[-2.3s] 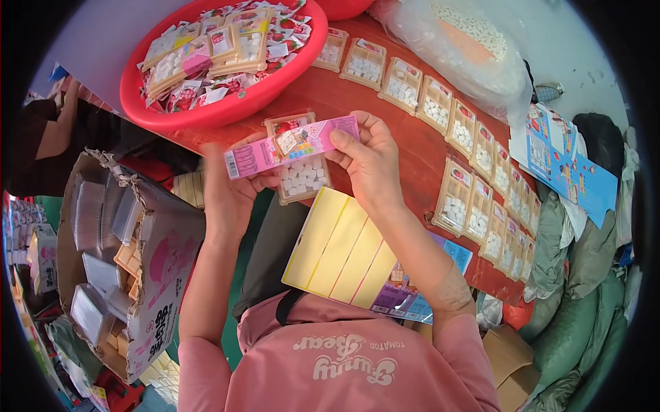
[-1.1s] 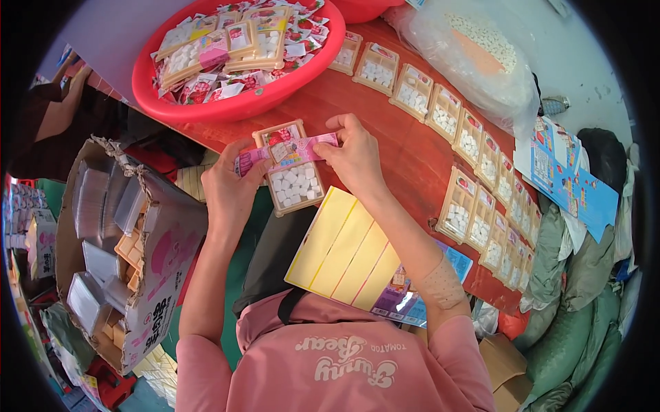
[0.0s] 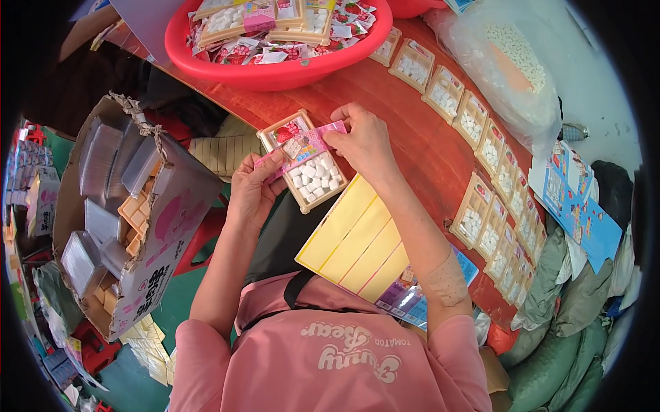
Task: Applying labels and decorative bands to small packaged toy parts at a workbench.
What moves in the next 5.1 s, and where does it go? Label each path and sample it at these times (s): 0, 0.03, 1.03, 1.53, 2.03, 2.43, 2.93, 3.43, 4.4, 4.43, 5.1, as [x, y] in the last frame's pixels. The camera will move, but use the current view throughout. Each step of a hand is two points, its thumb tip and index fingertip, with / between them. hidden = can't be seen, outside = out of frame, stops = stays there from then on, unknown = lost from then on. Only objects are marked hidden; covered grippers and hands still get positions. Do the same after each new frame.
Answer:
beige tray of white pieces: [302, 161] [302, 161] [298, 189] [361, 155] [382, 182] [402, 183] [386, 170] [330, 69] hidden hidden hidden
pink label band: [300, 150] [300, 150] [293, 172] [354, 152] [381, 184] [408, 185] [389, 167] [326, 58] hidden hidden hidden
yellow label backing sheet: [376, 252] [376, 252] [376, 252] [376, 252] [376, 252] [376, 252] [376, 252] [376, 252] [393, 259] [392, 259] [385, 259]
left hand: [275, 153]/[269, 160] [273, 153]/[267, 161] [287, 167]/[301, 156] [307, 153]/[307, 155] [368, 167]/[359, 152] [408, 185]/[390, 153] [396, 164]/[383, 140] [299, 133]/[299, 105] [416, 220]/[416, 214] stops
right hand: [330, 130]/[339, 115] [330, 131]/[338, 116] [310, 174]/[314, 157] [385, 145]/[368, 146] [396, 158]/[366, 157] [393, 161]/[372, 148] [380, 155]/[349, 152] [356, 45]/[326, 49] [430, 242]/[438, 229] [429, 242]/[437, 229] [427, 242]/[431, 236]

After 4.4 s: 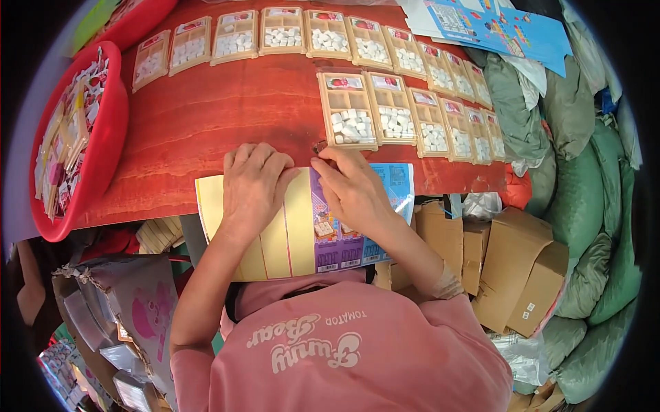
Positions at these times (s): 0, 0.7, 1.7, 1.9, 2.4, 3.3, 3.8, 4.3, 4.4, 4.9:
beige tray of white pieces: [348, 109] [348, 109] [348, 109] [348, 109] [348, 109] [264, 104] [198, 131] [190, 136] stops
purple label band: [325, 220] [325, 220] [325, 224] [324, 223] [368, 264] [404, 174] [290, 159] [214, 117] [191, 116] [196, 122]
left hand: [292, 171]/[285, 167] [293, 170]/[283, 166] [294, 170]/[284, 166] [293, 170]/[283, 167] [291, 172]/[282, 167] [284, 137]/[274, 98] [227, 163]/[207, 128] [151, 149]/[166, 122] [126, 143]/[157, 117] [173, 129]/[164, 125]
right hand: [325, 179]/[320, 161] [322, 181]/[318, 173] [324, 179]/[320, 171] [329, 178]/[319, 160] [423, 243]/[438, 230] [458, 168]/[450, 156] [357, 114]/[349, 103] [259, 56]/[251, 58] [235, 63]/[229, 63] [216, 99]/[226, 87]

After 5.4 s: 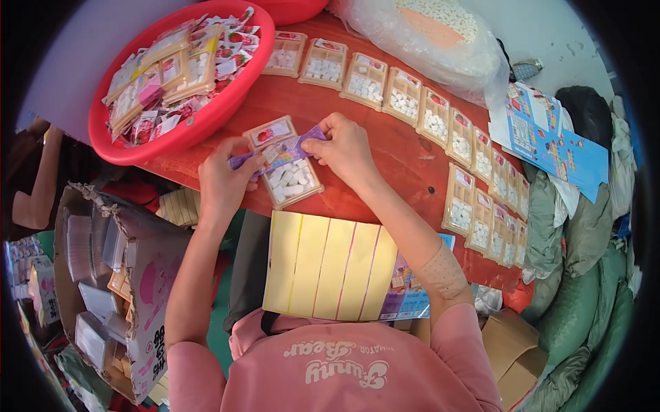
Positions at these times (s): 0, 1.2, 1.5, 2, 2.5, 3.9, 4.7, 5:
beige tray of white pieces: [283, 162] [229, 192] [250, 168] [298, 150] [354, 164] [212, 38] [224, 62] [224, 62]
purple label band: [279, 153] [236, 192] [259, 167] [302, 151] [363, 176] [220, 20] hidden hidden
yellow label backing sheet: [353, 269] [353, 269] [353, 269] [353, 269] [353, 269] [353, 269] [366, 271] [360, 271]
left hand: [261, 157]/[250, 147] [213, 206]/[217, 198] [222, 182]/[220, 156] [269, 156]/[251, 114] [341, 170]/[327, 109] [213, 156]/[212, 130] [389, 234]/[389, 222] [379, 227]/[374, 223]
right hand: [306, 143]/[318, 134] [251, 175]/[254, 169] [274, 153]/[270, 152] [333, 127]/[311, 135] [343, 133]/[310, 132] [241, 27]/[225, 33] [428, 228]/[425, 217] [413, 249]/[412, 232]

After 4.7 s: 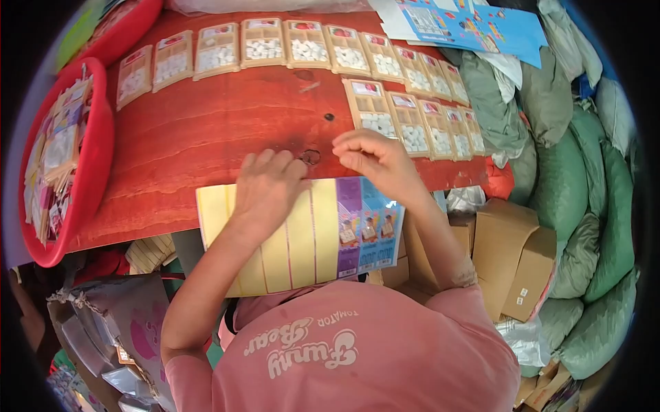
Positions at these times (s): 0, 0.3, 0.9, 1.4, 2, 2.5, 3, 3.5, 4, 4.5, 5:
purple label band: [349, 227] [349, 227] [349, 227] [343, 227] [342, 226] [341, 226] [334, 227] [336, 227] [337, 227] [343, 233] [480, 90]
yellow label backing sheet: [304, 232] [300, 234] [298, 238] [298, 237] [297, 236] [298, 235] [296, 238] [297, 237] [298, 237] [293, 242] [290, 234]
left hand: [304, 184]/[297, 173] [290, 183]/[282, 182] [318, 192]/[306, 186] [310, 176]/[303, 180] [305, 178]/[302, 177] [311, 181]/[308, 179] [314, 185]/[313, 182] [315, 184]/[315, 180] [317, 185]/[318, 186] [324, 191]/[312, 190] [314, 200]/[302, 191]
right hand: [339, 160]/[333, 149] [341, 187]/[329, 170] [334, 189]/[331, 178] [328, 188]/[323, 175] [330, 187]/[326, 181] [325, 179]/[327, 175] [325, 182]/[325, 183] [327, 184]/[324, 182] [339, 182]/[336, 186] [346, 184]/[341, 173] [446, 144]/[464, 118]

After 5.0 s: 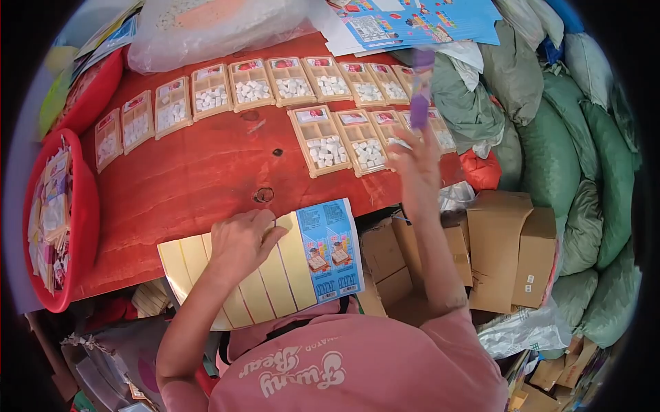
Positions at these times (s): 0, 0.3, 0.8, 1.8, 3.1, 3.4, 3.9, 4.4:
beige tray of white pieces: [320, 140] [318, 140] [245, 165] [212, 172] [212, 172] [212, 172] [154, 221] [134, 268]
purple label band: [421, 88] [368, 73] [290, 82] [208, 115] [213, 159] [215, 159] [165, 200] [141, 247]
yellow label backing sheet: [265, 268] [265, 268] [262, 273] [252, 261] stops
left hand: [279, 234]/[265, 228] [287, 230]/[278, 209] [274, 240]/[262, 215] [219, 210]/[208, 193] [195, 168]/[186, 164] [197, 171]/[185, 168] [154, 221]/[144, 221] [143, 271]/[136, 278]
right hand: [401, 153]/[417, 121] [336, 136]/[344, 95] [260, 160]/[257, 114] [228, 134]/[228, 114] [230, 138]/[240, 136] [230, 143]/[241, 139] [169, 178]/[177, 172] [137, 227]/[138, 218]

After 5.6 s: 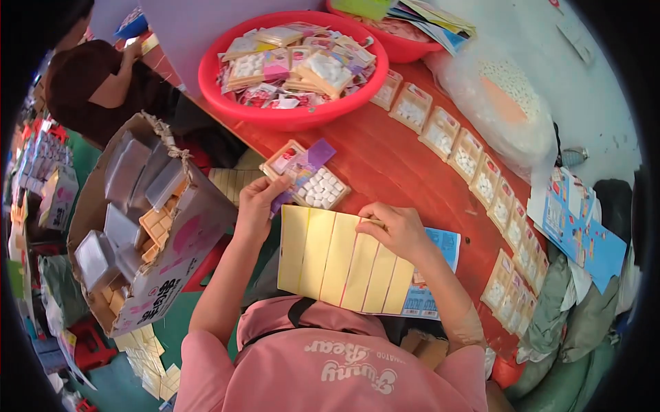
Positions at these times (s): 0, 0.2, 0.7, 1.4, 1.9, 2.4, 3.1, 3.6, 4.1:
beige tray of white pieces: [305, 178] [294, 172] [349, 201] [384, 209] [397, 214] [395, 221] [420, 236] [397, 223] [326, 77]
purple label band: [300, 172] [285, 166] [345, 194] [373, 210] [389, 208] [391, 219] [416, 235] [400, 223] [331, 69]
yellow label backing sheet: [363, 262] [378, 270] [440, 229] [455, 221] stops
left hand: [286, 177]/[288, 182] [270, 172]/[273, 177] [319, 197]/[324, 195] [354, 210]/[360, 196] [359, 204]/[361, 199] [382, 206]/[385, 191] [415, 221]/[407, 202] [389, 193]/[393, 199] [311, 156]/[329, 151]
right hand: [363, 227]/[369, 218] [385, 238]/[390, 232] [434, 212]/[442, 201] [395, 207]/[392, 196] [407, 205]/[396, 201] [408, 212]/[395, 206] [412, 217]/[390, 210] [395, 207]/[379, 215] [350, 71]/[339, 65]

